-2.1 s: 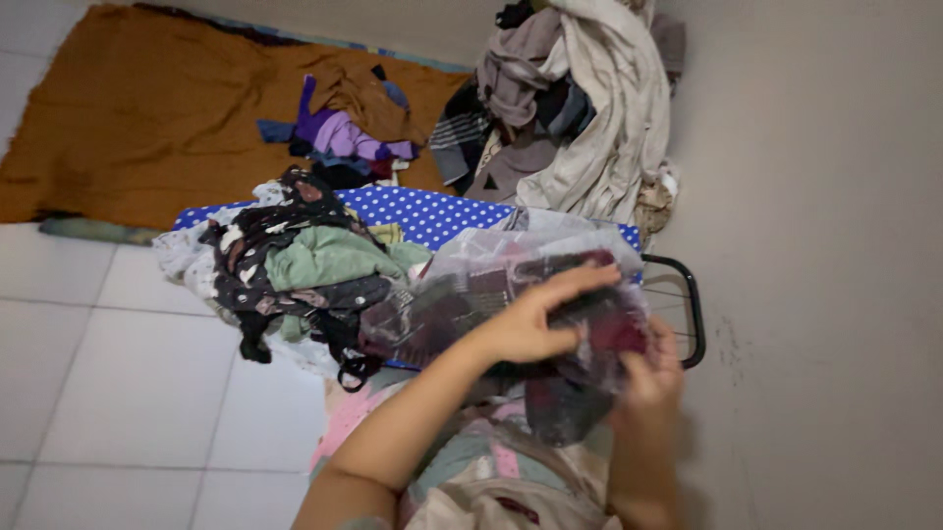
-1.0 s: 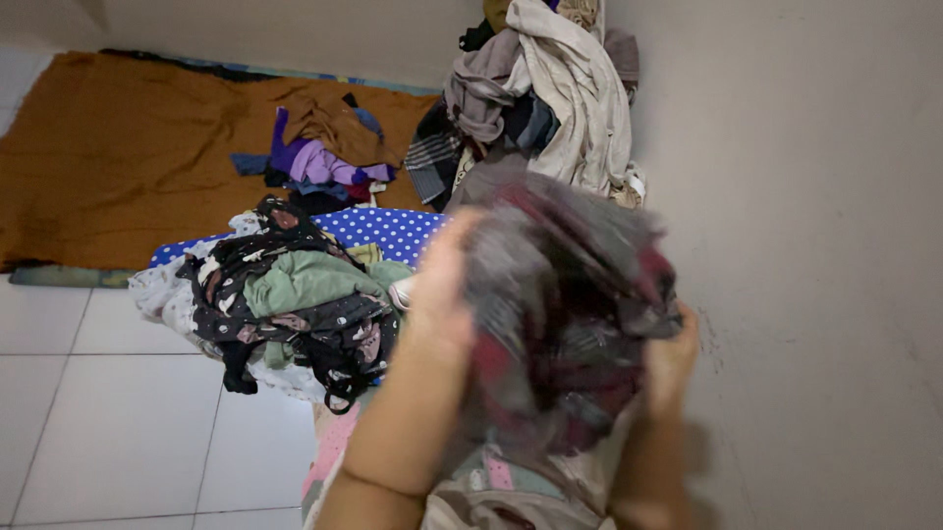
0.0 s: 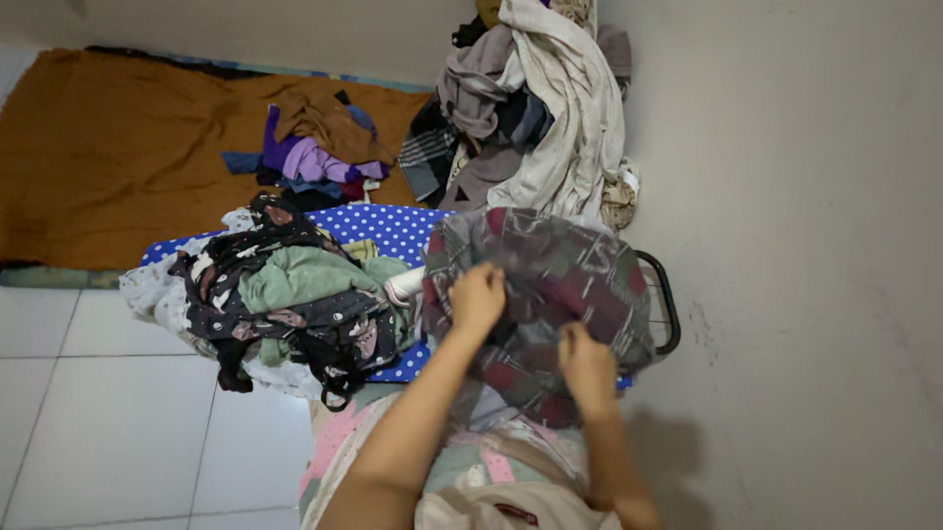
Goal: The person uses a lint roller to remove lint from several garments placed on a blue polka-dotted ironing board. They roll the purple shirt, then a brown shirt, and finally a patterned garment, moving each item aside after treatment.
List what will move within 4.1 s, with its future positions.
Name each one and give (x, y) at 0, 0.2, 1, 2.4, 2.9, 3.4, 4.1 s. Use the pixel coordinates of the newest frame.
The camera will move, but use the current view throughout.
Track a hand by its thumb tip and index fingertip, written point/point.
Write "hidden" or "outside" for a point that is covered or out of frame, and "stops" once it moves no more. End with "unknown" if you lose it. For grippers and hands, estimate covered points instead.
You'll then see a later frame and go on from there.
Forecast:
gray and maroon patterned garment: (538, 306) (535, 297) (535, 288) (543, 320) (523, 318) (518, 322) (501, 329)
left hand: (500, 271)/(496, 271) (420, 214)/(426, 213) (421, 266)/(412, 262) (478, 283)/(473, 244) (465, 251)/(496, 254) (423, 235)/(406, 220) (363, 244)/(376, 232)
right hand: (567, 334)/(571, 328) (644, 338)/(654, 329) (497, 342)/(495, 328) (706, 298)/(705, 268) (552, 305)/(553, 293) (591, 286)/(587, 272) (554, 328)/(575, 311)

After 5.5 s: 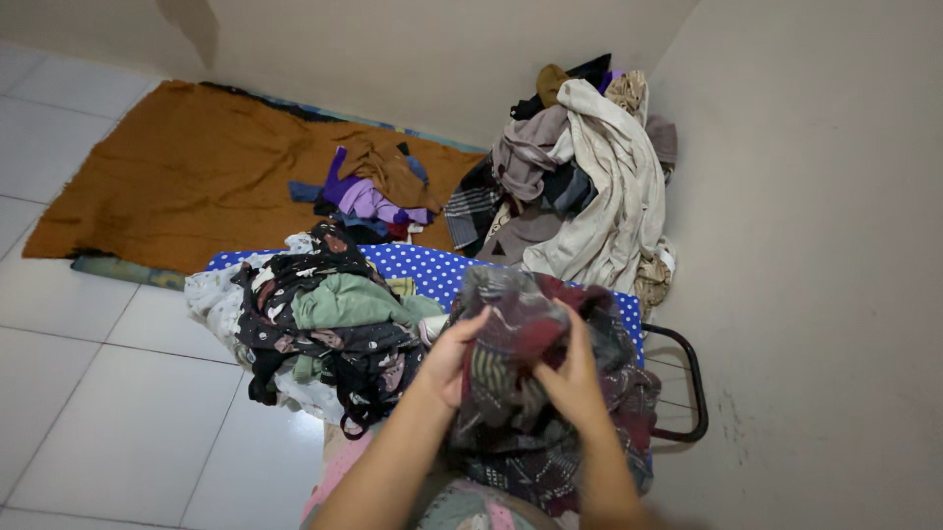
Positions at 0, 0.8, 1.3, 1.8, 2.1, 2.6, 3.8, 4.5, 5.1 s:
gray and maroon patterned garment: (545, 375) (528, 375) (540, 377) (531, 367) (531, 367) (526, 371) (520, 364) (503, 362) (517, 368)
left hand: (486, 309)/(515, 314) (512, 344)/(503, 314) (466, 324)/(477, 310) (414, 307)/(397, 290) (509, 338)/(513, 344) (472, 321)/(484, 315) (443, 307)/(472, 302) (500, 307)/(501, 275) (487, 354)/(455, 328)
right hand: (538, 356)/(555, 315) (517, 345)/(527, 319) (553, 339)/(553, 304) (671, 312)/(705, 285) (516, 358)/(524, 326) (513, 350)/(500, 335) (557, 282)/(523, 275) (573, 327)/(581, 312) (518, 334)/(546, 310)

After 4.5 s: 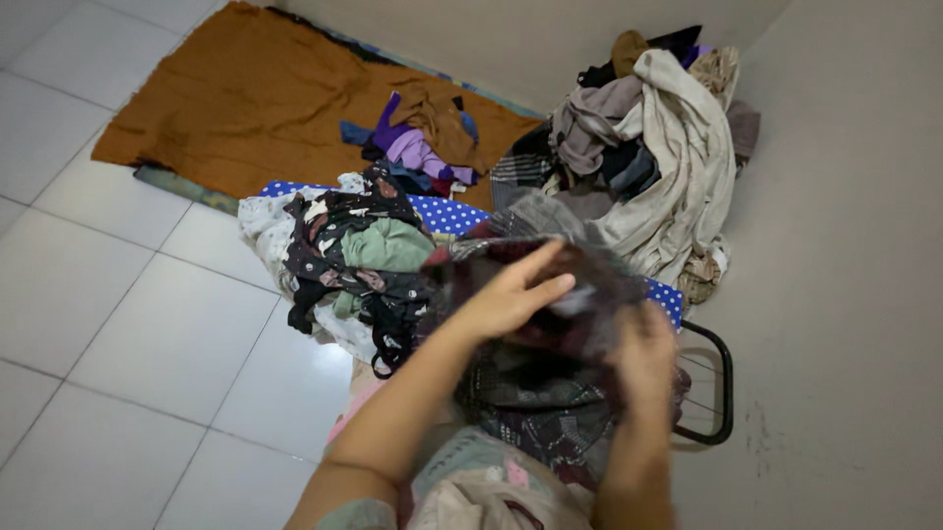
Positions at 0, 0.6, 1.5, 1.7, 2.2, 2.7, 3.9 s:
gray and maroon patterned garment: (548, 336) (557, 343) (573, 340) (576, 342) (572, 336) (550, 338) (559, 337)
left hand: (560, 279)/(563, 247) (531, 324)/(502, 293) (520, 266)/(546, 276) (521, 281)/(542, 280) (554, 354)/(532, 286) (448, 420)/(458, 418) (509, 357)/(502, 345)
right hand: (625, 313)/(636, 299) (563, 310)/(596, 291) (539, 329)/(557, 301) (545, 310)/(559, 282) (599, 316)/(609, 300) (595, 256)/(642, 246) (627, 367)/(645, 346)

